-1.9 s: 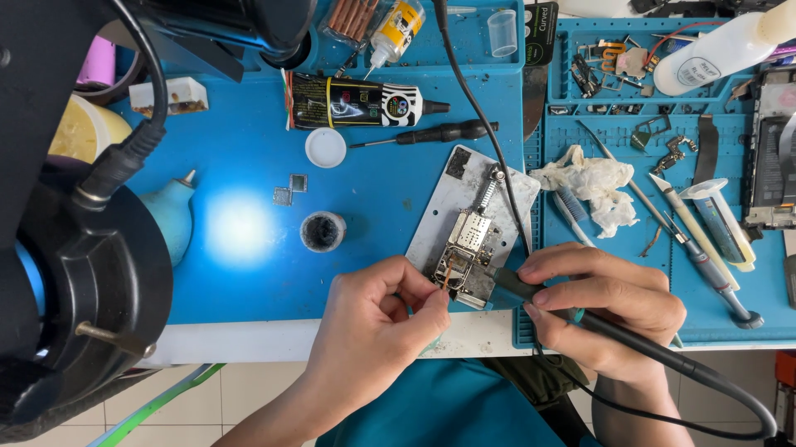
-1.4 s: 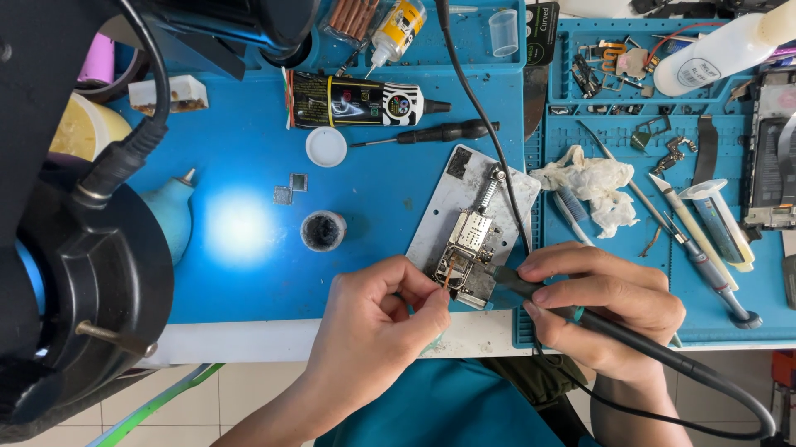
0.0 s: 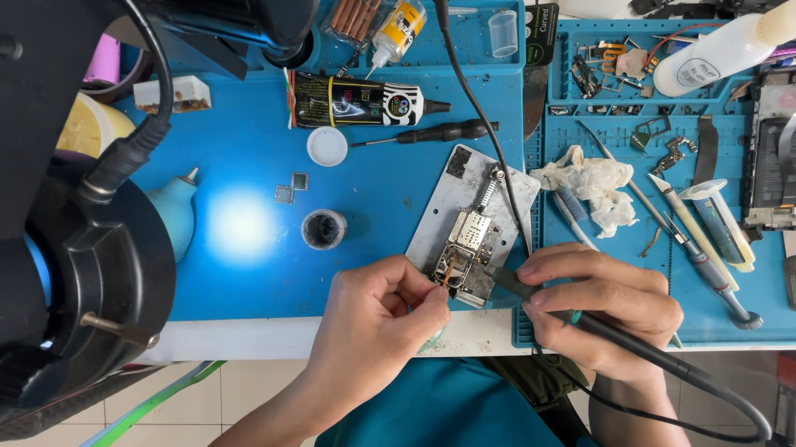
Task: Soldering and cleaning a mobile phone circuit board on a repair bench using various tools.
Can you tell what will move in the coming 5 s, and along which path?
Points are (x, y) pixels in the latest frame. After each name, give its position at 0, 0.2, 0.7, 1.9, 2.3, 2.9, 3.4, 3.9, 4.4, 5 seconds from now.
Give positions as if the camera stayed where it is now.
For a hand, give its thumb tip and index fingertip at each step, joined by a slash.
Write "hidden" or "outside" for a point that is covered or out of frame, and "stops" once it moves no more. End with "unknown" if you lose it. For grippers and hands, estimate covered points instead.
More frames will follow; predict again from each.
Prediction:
copper desoldering wick on a green spool: (435, 333) (435, 332) (435, 333) (435, 333) (434, 333) (435, 333) (436, 332) (435, 333) (444, 286) (443, 283)

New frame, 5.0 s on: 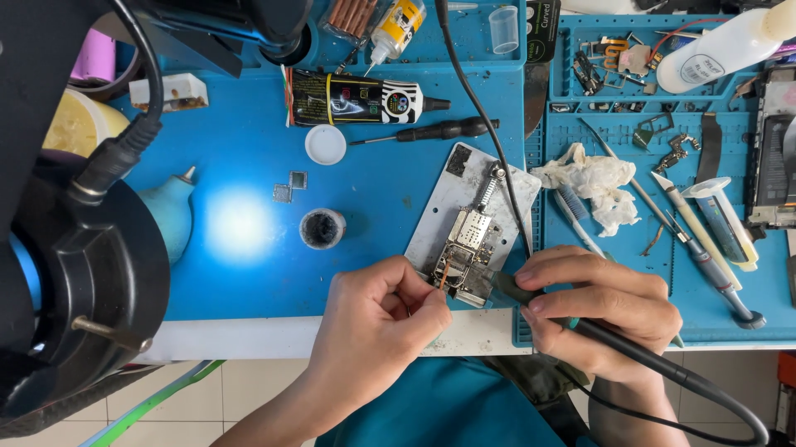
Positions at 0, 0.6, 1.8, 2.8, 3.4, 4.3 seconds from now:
copper desoldering wick on a green spool: (443, 282) (443, 281) (437, 332) (445, 277) (440, 327) (446, 280)

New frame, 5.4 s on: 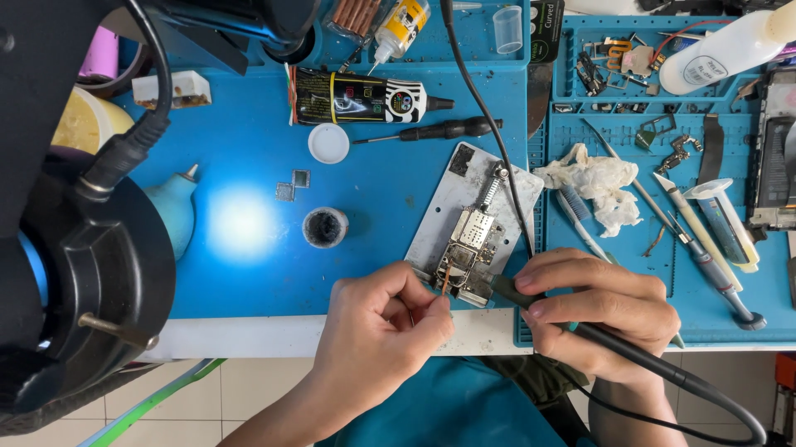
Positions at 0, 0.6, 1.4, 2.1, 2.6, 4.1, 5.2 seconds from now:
copper desoldering wick on a green spool: (445, 284) (447, 282) (451, 278) (453, 313) (456, 316) (458, 317) (452, 314)
left hand: (448, 305)/(427, 329) (449, 304)/(433, 325) (452, 300)/(444, 317) (453, 300)/(443, 316) (457, 302)/(449, 313) (458, 308)/(449, 321) (452, 310)/(435, 329)
right hand: (528, 326)/(532, 316) (531, 320)/(536, 312) (532, 308)/(540, 308) (532, 315)/(538, 309) (536, 312)/(544, 309) (538, 312)/(551, 314) (531, 324)/(540, 316)

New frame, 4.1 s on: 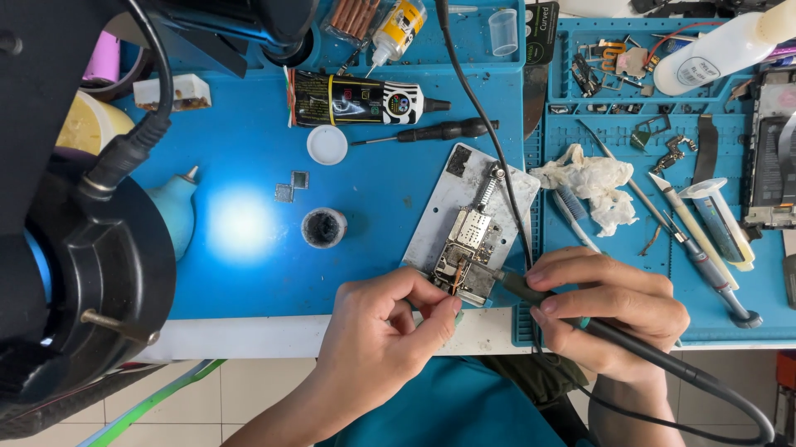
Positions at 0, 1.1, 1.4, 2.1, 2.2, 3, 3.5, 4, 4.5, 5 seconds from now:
soldering iron with green and black handle: (567, 315) (561, 319) (571, 318) (561, 317) (560, 316) (556, 316) (594, 292) (613, 290) (597, 297) (577, 302)
copper desoldering wick on a green spool: (456, 315) (451, 313) (451, 313) (446, 283) (445, 283) (444, 284) (410, 320) (281, 274) (274, 259) (261, 249)
left hand: (456, 306)/(448, 320) (451, 308)/(434, 327) (447, 306)/(431, 329) (446, 305)/(430, 328) (449, 305)/(431, 325) (447, 306)/(427, 327) (403, 307)/(401, 316) (235, 245)/(240, 246) (232, 234)/(239, 232) (280, 273)/(262, 276)
right hand: (535, 309)/(548, 311) (529, 322)/(537, 314) (537, 319)/(550, 314) (528, 323)/(540, 312) (533, 323)/(537, 314) (525, 318)/(531, 312) (558, 284)/(584, 281) (583, 262)/(614, 271) (554, 273)/(559, 266) (522, 295)/(542, 277)

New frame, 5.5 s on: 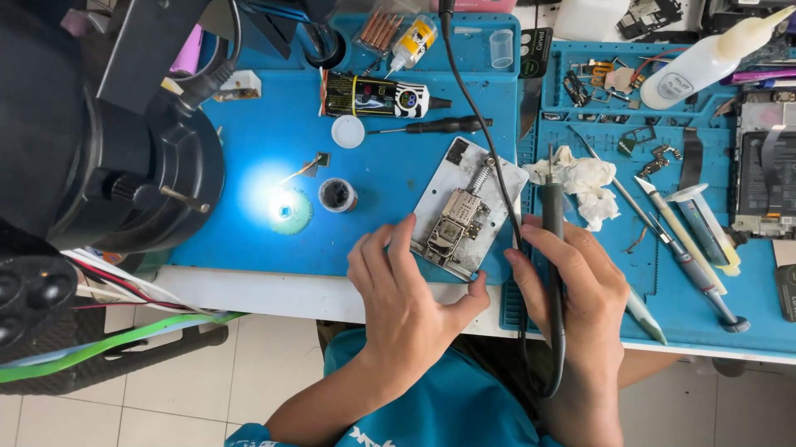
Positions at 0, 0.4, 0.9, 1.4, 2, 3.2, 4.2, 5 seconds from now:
soldering iron with green and black handle: (553, 255) (582, 252) (566, 254) (573, 260) (573, 256) (518, 280) stops
copper desoldering wick on a green spool: (287, 210) (287, 210) (287, 210) (299, 171) (298, 213) (361, 264) (354, 265) (354, 266)
metal holder with clamped phone circuit board: (463, 210) (451, 224) (465, 229) stops
left hand: (480, 275)/(411, 222) (422, 280)/(389, 198) (331, 250)/(318, 226) (284, 182)/(278, 173) (262, 186)/(250, 168) (396, 231)/(394, 220) (388, 231)/(384, 221) (388, 232)/(382, 222)
right hand: (511, 254)/(525, 233) (531, 245)/(556, 232) (518, 246)/(538, 231) (527, 245)/(550, 231) (530, 248)/(549, 235) (490, 277)/(505, 256) (487, 274)/(493, 257) (488, 274)/(492, 259)

